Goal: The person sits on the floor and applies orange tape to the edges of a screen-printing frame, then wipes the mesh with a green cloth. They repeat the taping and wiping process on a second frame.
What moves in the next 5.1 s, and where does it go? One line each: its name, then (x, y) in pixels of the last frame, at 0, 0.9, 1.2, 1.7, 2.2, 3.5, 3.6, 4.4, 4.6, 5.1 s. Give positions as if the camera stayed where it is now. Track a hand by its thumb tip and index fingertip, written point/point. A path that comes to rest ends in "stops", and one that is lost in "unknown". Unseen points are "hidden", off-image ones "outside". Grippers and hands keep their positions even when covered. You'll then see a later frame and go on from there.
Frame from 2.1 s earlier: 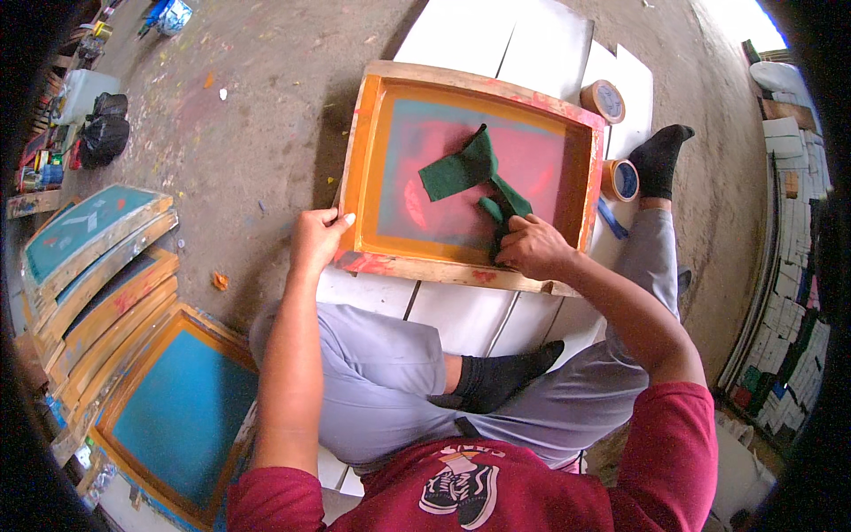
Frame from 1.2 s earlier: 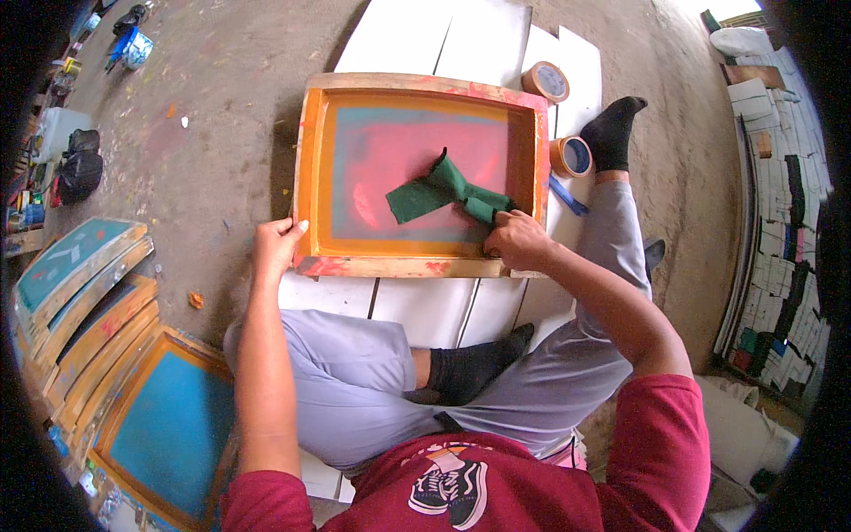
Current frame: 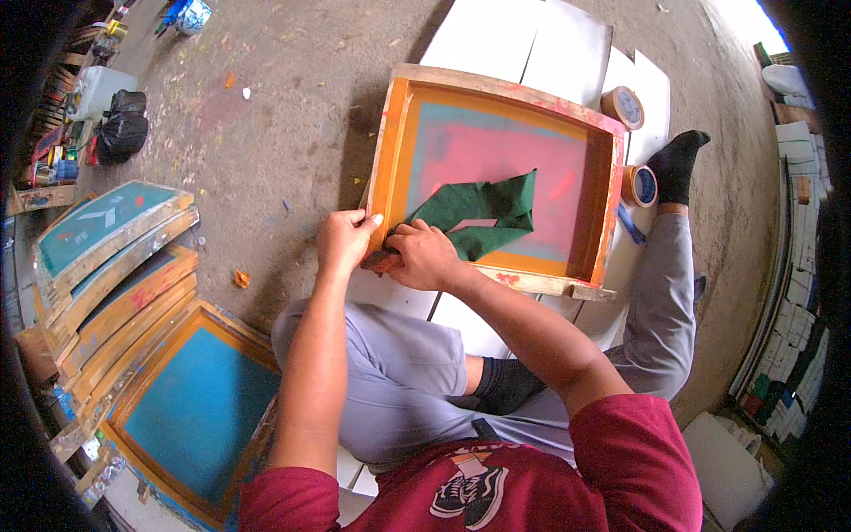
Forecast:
green cloth: (481, 209) (483, 206) (486, 207) (486, 206) (507, 207) (531, 205) (530, 205) (531, 216) (513, 215) (486, 216)
right hand: (391, 270)/(391, 251) (391, 254)/(394, 249) (388, 268)/(404, 248) (376, 264)/(399, 246) (516, 262)/(510, 262) (578, 262)/(583, 259) (578, 266)/(583, 264) (530, 285)/(541, 277) (461, 283)/(471, 264) (464, 278)/(481, 263)

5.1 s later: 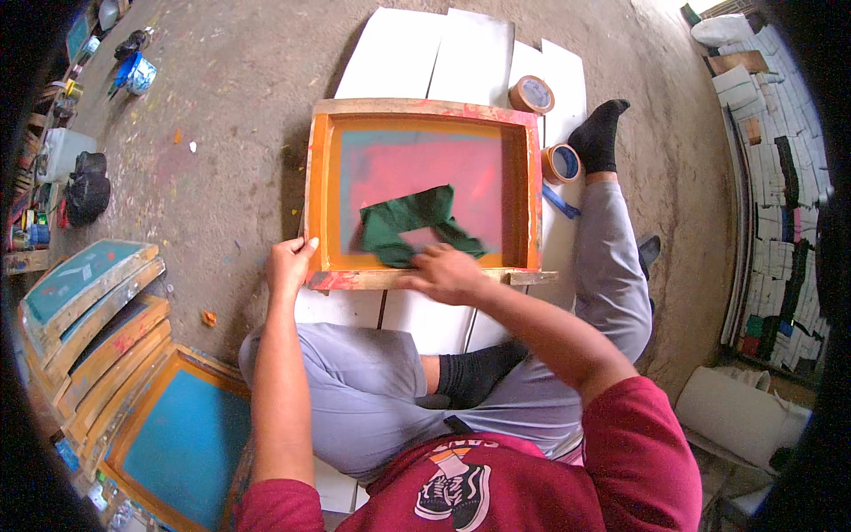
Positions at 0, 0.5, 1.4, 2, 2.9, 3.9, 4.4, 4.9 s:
green cloth: (416, 223) (430, 225) (415, 220) (443, 221) (424, 218) (434, 219) (425, 220) (443, 219)
right hand: (404, 283)/(422, 269) (381, 295)/(394, 273) (376, 277)/(392, 270) (425, 283)/(444, 273) (368, 297)/(388, 276) (443, 269)/(467, 270) (379, 283)/(403, 265) (469, 249)/(469, 246)

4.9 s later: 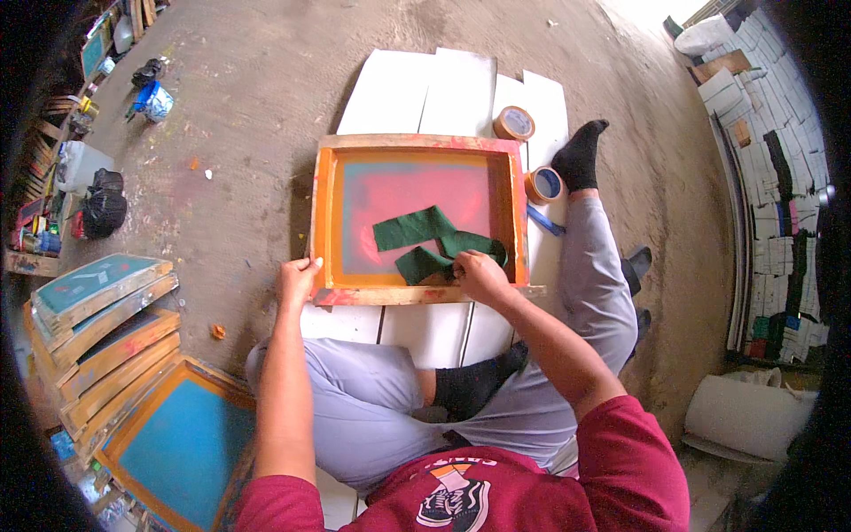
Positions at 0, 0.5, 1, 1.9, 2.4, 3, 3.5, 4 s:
wooden screen frame with pink mesh and orange tape: (419, 218) (416, 218) (414, 216) (414, 218) (416, 217) (397, 226) (414, 212) (444, 201)
green cloth: (436, 243) (440, 180) (461, 167) (542, 127) (545, 139) (549, 152) stops
left hand: (319, 259)/(317, 263) (320, 260)/(315, 260) (318, 260)/(306, 251) (475, 315)/(476, 282) (478, 305)/(472, 282) (467, 328)/(461, 300) (460, 311)/(422, 268) (264, 272)/(264, 220)
right hand: (460, 269)/(461, 267) (456, 179)/(456, 164) (493, 243)/(505, 216) (542, 129)/(549, 129) (538, 154)/(553, 136) (505, 210)/(498, 213) (551, 159)/(542, 182) (607, 179)/(613, 134)

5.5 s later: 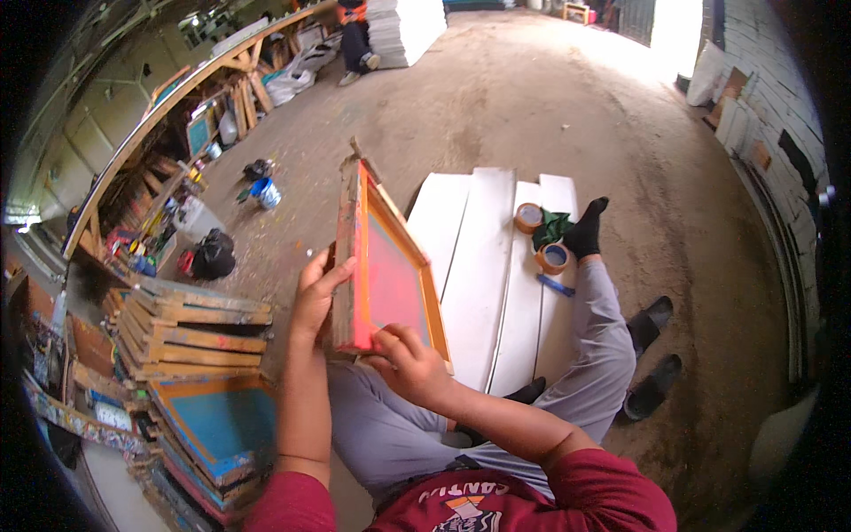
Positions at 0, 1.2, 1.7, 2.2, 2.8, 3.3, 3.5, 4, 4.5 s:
wooden screen frame with pink mesh and orange tape: (390, 277) (347, 277) (215, 292) (196, 374) (227, 401) stops
left hand: (351, 259)/(356, 241) (292, 266)/(291, 264) (153, 277)/(155, 280) (139, 372)/(133, 383) (188, 403)/(180, 416) (193, 398)/(182, 411) (197, 404)/(188, 418) (197, 406)/(189, 421) (193, 408)/(171, 410)
right hand: (371, 360)/(376, 333) (410, 367)/(413, 349) (322, 355)/(314, 335) (301, 418)/(293, 401) (325, 414)/(317, 408) (330, 408)/(323, 403) (331, 409)/(324, 405) (323, 408)/(323, 407) (326, 415)/(319, 411)

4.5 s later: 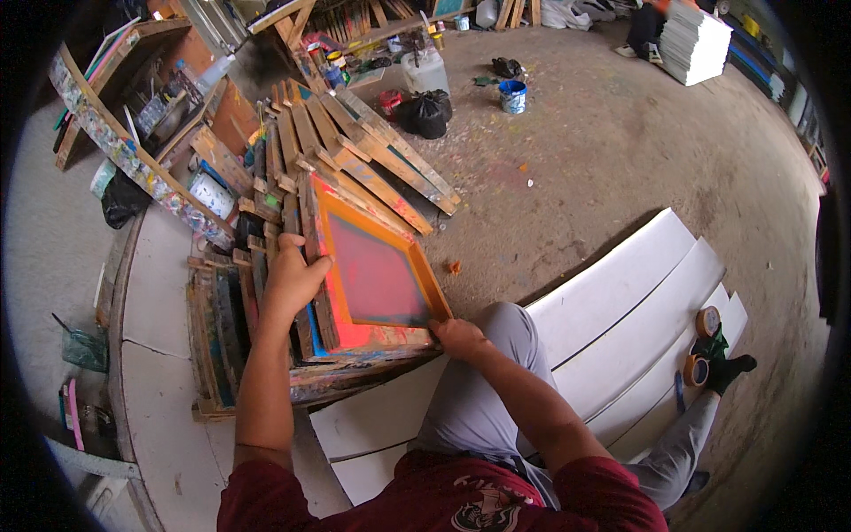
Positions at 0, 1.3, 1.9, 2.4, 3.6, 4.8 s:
wooden screen frame with teal mesh and white design: (400, 142) (380, 131) (453, 136) (617, 199) (631, 326) (622, 334)
left hand: (328, 257)/(296, 239) (374, 136)/(370, 129) (457, 113)/(455, 122) (665, 176)/(647, 170) (569, 371)/(582, 368) (552, 337)/(546, 320)
right hand: (441, 339)/(437, 329) (373, 135)/(378, 114) (500, 110)/(507, 111) (676, 261)/(677, 252) (590, 393)/(601, 384) (624, 404)/(636, 404)

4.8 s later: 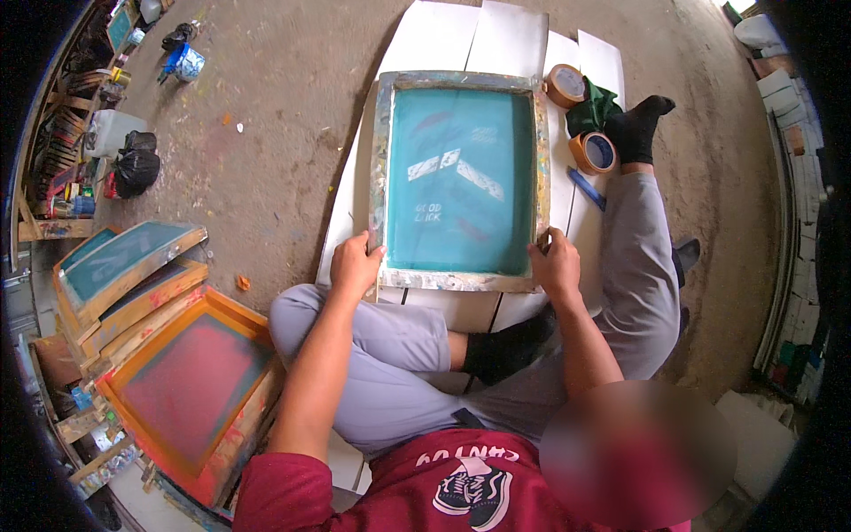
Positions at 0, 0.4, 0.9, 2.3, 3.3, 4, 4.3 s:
wooden screen frame with teal mesh and white design: (459, 180) (460, 174) (459, 174) (460, 174) (471, 173) (472, 205) (472, 205)
orange tape roll with dark blue core: (592, 152) (592, 152) (592, 152) (593, 149) (597, 144) (481, 255) (495, 259)
left hand: (382, 249)/(365, 234) (384, 247)/(367, 232) (386, 242)/(373, 236) (382, 217)/(372, 209) (390, 211)/(380, 201) (477, 223)/(474, 215) (481, 232)/(467, 220)
right hand: (531, 246)/(547, 233) (464, 273)/(472, 259) (454, 271)/(456, 266) (568, 152)/(579, 143) (594, 139)/(595, 143) (481, 239)/(485, 234) (484, 242)/(491, 236)

